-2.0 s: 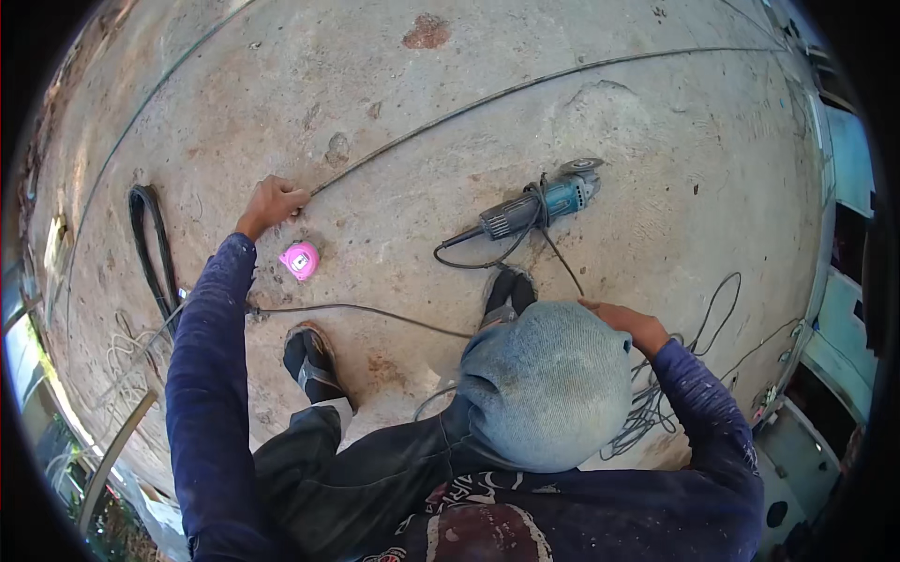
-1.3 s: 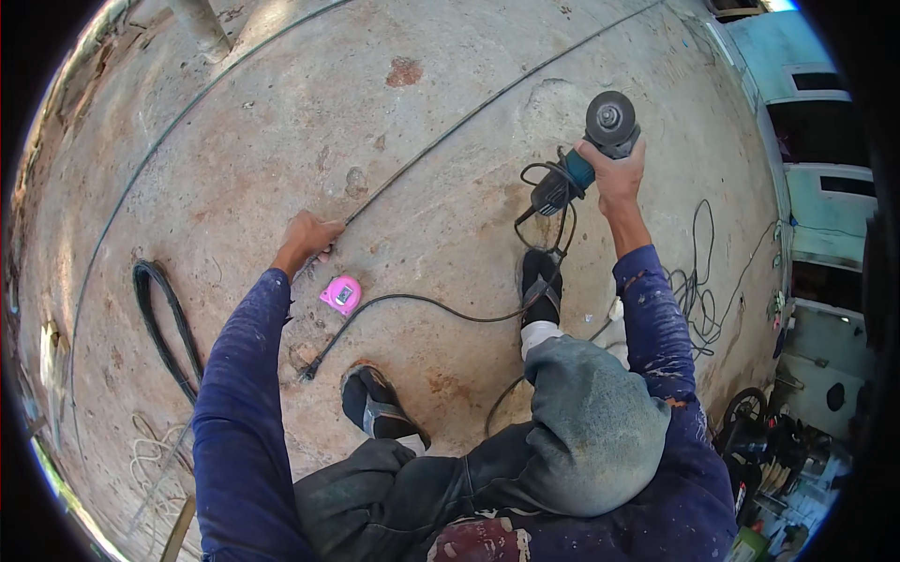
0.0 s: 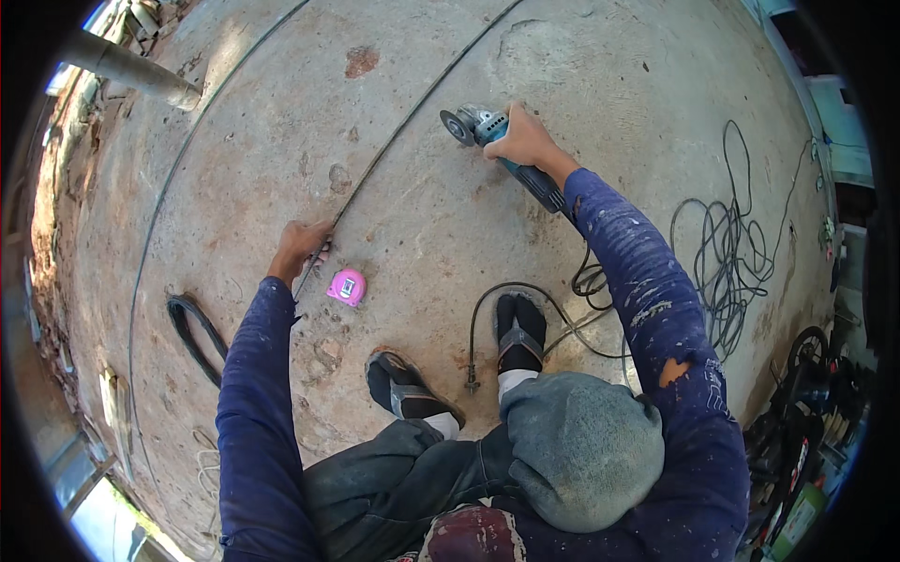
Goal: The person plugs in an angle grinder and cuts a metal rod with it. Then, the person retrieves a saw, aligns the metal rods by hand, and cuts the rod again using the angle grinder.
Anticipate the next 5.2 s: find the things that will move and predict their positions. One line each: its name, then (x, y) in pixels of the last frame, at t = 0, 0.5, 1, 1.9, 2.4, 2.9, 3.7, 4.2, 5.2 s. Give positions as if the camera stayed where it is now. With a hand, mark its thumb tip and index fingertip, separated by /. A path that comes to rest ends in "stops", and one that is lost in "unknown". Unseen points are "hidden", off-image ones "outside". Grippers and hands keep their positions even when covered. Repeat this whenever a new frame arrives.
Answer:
teal angle grinder: (512, 157) (483, 150) stops
pink tape measure: (347, 287) (347, 287) (347, 287) (347, 287) (347, 287) (347, 287) (351, 290) (355, 238) (356, 233)
white extension cord socket: (650, 256) (650, 256) (650, 256) (649, 259) (552, 251) (455, 252) (427, 280) (427, 280) (453, 272)
black power cord with plug: (472, 381) (472, 381) (476, 376) (677, 232) (549, 209) (451, 218) (348, 296) (358, 225) (443, 220)
left hand: (329, 223)/(329, 239) (325, 233)/(325, 248) (322, 224)/(319, 239) (323, 224)/(323, 238) (320, 232)/(321, 248) (332, 231)/(333, 244) (332, 233)/(334, 245) (334, 232)/(336, 244) (470, 283)/(435, 274)
right hand: (493, 152)/(511, 117) (463, 157)/(490, 129) (565, 305)/(562, 299) (658, 246)/(669, 251) (549, 282)/(542, 244) (457, 277)/(452, 243) (369, 305)/(352, 273) (365, 249)/(352, 211) (445, 224)/(453, 218)

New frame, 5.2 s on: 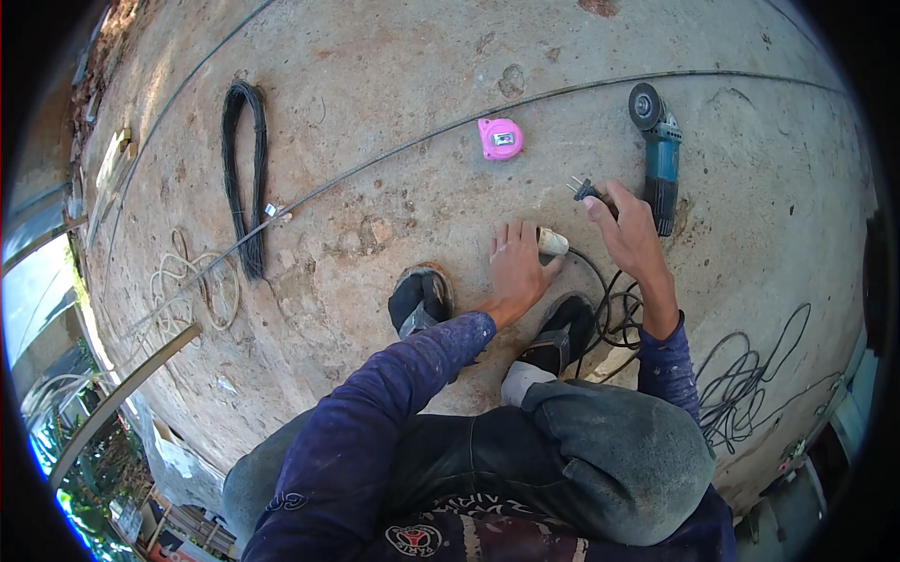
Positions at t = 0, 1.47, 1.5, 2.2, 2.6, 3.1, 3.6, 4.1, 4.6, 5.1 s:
teal angle grinder: (661, 162) (661, 162) (661, 162) (661, 162) (670, 180) (678, 218) (690, 235) (678, 231) (686, 219) (554, 183)
pink tape measure: (501, 139) (501, 139) (501, 139) (501, 139) (501, 139) (501, 139) (501, 139) (501, 139) (496, 147) (395, 217)
long metal rod: (492, 111) (492, 111) (492, 111) (492, 111) (492, 111) (492, 111) (492, 111) (492, 111) (492, 111) (472, 124)
white extension cord socket: (553, 242) (656, 309) (657, 309) (678, 258) stops
black power cord with plug: (586, 192) (676, 315) (677, 314) (654, 257) stops
left hand: (558, 261)/(533, 230) (658, 321)/(679, 302) (659, 322)/(679, 303) (474, 269)/(491, 241) (487, 222)/(475, 204) (641, 325)/(637, 301) (641, 336)/(628, 322) (627, 314)/(610, 278) (498, 168)/(512, 142) (450, 159)/(432, 131)
right hand: (594, 199)/(598, 199) (676, 329)/(683, 326) (677, 328)/(684, 325) (671, 188)/(683, 180) (658, 184)/(657, 181) (719, 224)/(665, 196) (729, 236)/(677, 199) (673, 212)/(667, 221) (665, 219)/(676, 210) (538, 192)/(564, 179)

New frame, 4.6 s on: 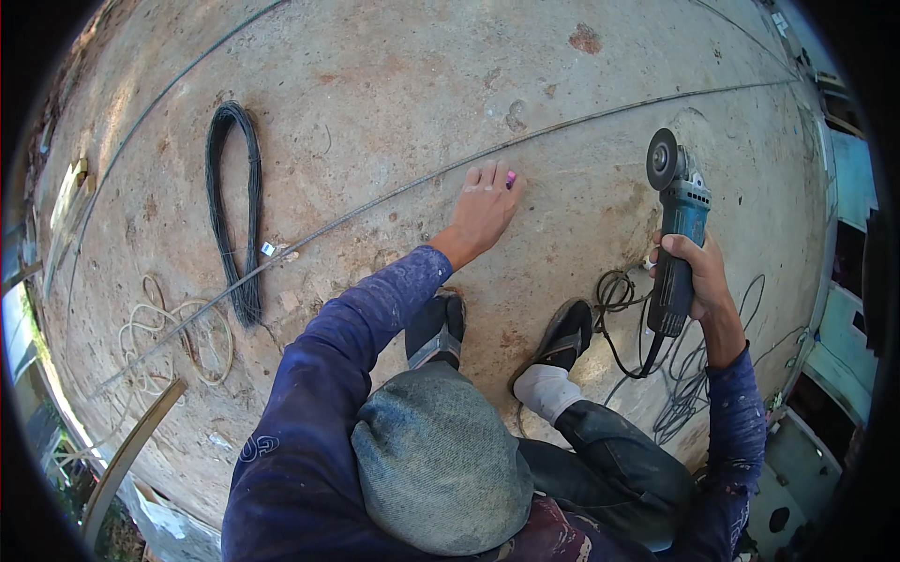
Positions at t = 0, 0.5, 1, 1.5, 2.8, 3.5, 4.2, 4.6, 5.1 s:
teal angle grinder: (681, 236) (562, 211) (555, 204) (548, 199) (542, 218) (540, 220) (564, 220) stops
pink tape measure: (508, 178) (422, 248) stops
long metal rod: (501, 146) (478, 155) (475, 156) (473, 159) (466, 186) (466, 188) (487, 178) stops
left hand: (502, 197)/(514, 172) (454, 189)/(436, 162) (459, 181)/(441, 169) (458, 183)/(439, 174) (451, 201)/(436, 197) (451, 202)/(434, 202) unknown
right hand: (666, 238)/(667, 228) (549, 219)/(565, 205) (545, 209)/(559, 200) (537, 211)/(555, 192) (528, 230)/(549, 206) (527, 235)/(548, 206) (550, 231)/(561, 215) stops

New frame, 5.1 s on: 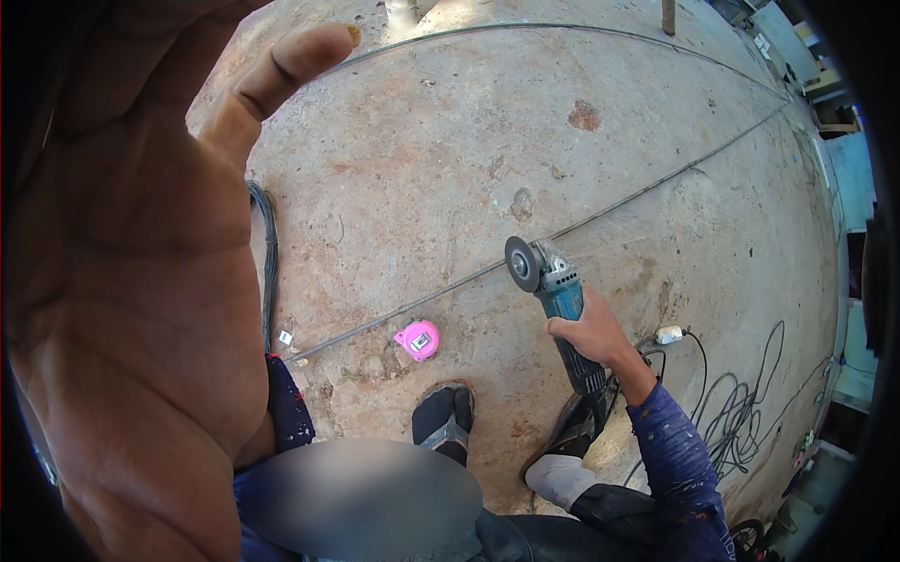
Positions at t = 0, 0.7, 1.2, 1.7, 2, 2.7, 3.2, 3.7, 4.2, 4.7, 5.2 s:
teal angle grinder: (564, 309) (563, 307) (564, 316) (568, 308) (559, 304) (554, 307) (547, 310) stops
left hand: (281, 72)/(257, 75) (413, 304)/(367, 208) (321, 207)/(281, 122) (494, 366)/(455, 182) (524, 412)/(477, 167) (450, 268)/(442, 248) (468, 284)/(461, 286) (469, 289)/(455, 291) (469, 288)/(456, 289) (469, 287)/(456, 289) (471, 298)/(457, 294)
right hand: (551, 324)/(562, 301) (549, 321)/(559, 301) (550, 328)/(562, 305) (555, 321)/(567, 299) (545, 320)/(558, 297) (545, 322)/(560, 297) (539, 323)/(554, 296) stops

